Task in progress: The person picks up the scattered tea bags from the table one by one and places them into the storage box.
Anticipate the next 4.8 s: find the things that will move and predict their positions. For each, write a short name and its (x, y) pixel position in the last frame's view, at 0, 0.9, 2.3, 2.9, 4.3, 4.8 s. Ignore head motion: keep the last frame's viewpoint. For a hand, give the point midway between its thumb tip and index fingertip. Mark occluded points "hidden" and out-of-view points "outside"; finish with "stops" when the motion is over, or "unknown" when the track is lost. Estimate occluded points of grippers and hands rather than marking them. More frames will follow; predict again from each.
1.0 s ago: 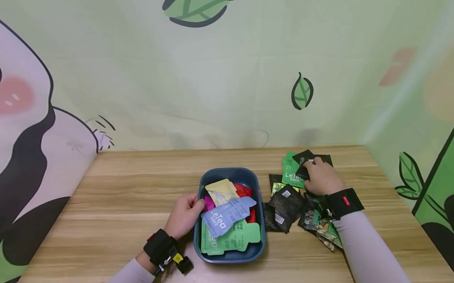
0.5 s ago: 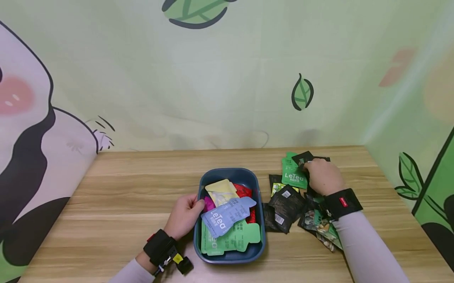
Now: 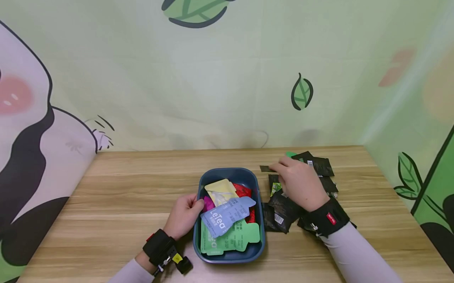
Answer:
black tea bag with barcode: (270, 168) (238, 208) stops
black tea bag with green label: (332, 232) (332, 232) (332, 232) (325, 213) (237, 194) (237, 193)
right hand: (268, 168) (231, 202) (317, 226) (317, 213) (235, 189) (234, 192)

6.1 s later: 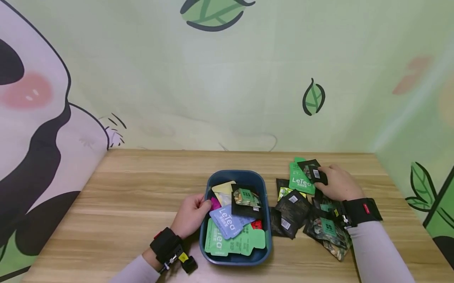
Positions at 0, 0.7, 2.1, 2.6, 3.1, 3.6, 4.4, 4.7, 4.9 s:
black tea bag with barcode: (315, 172) (307, 167) (243, 211) stops
black tea bag with green label: (309, 170) (309, 170) (309, 170) (309, 170) (309, 170) (307, 175) (278, 172) (251, 190) (243, 194)
right hand: (307, 172) (296, 166) (236, 211) (269, 181) (290, 172) (294, 177) (277, 173) (254, 187) (244, 193)

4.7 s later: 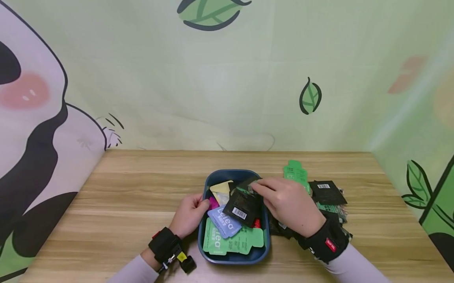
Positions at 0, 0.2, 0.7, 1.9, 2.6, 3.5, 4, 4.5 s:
black tea bag with green label: (248, 187) (240, 192) (235, 198) (243, 209) stops
black tea bag with barcode: (327, 192) (327, 192) (327, 192) (327, 192) (319, 186) (286, 178) (246, 189) (234, 197)
right hand: (252, 186) (242, 192) (234, 199) (294, 174) (308, 182) (274, 175) (241, 187) (224, 192)

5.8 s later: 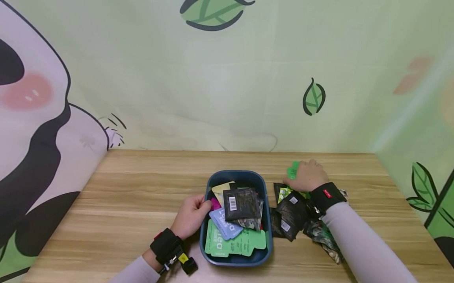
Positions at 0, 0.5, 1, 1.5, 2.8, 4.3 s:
green LeTea packet: (294, 171) (289, 172) (286, 161) (283, 149) (235, 188) (235, 188)
right hand: (285, 171) (283, 177) (284, 170) (282, 154) (227, 186) (314, 231)

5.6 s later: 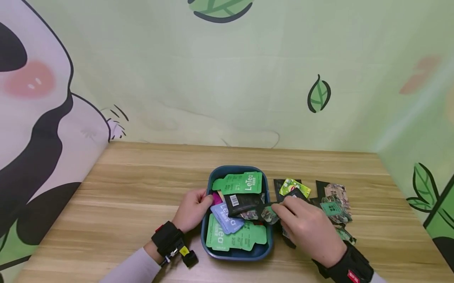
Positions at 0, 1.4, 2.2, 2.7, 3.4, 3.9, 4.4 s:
black tea bag with green label: (270, 213) (224, 235) stops
yellow-green Lipton tea bag: (294, 188) (294, 188) (287, 187) (288, 188) (294, 174) (286, 183) (256, 220)
right hand: (269, 205) (271, 182) (280, 183) (283, 183) (290, 171) (281, 178) (252, 210)

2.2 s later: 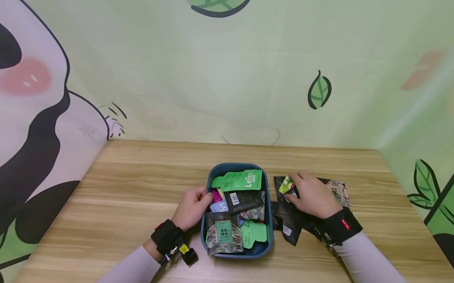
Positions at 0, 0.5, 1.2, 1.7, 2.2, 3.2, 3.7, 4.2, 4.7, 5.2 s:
yellow-green Lipton tea bag: (287, 185) (288, 186) (294, 172) (286, 181) (255, 219) (251, 230) stops
black tea bag with green label: (332, 206) (332, 206) (332, 206) (332, 206) (332, 206) (328, 201) (326, 199) (325, 195) (315, 183) (276, 201)
right hand: (280, 181) (283, 181) (290, 168) (281, 176) (252, 208) (282, 177) (314, 195) (316, 195) (303, 179) (265, 200)

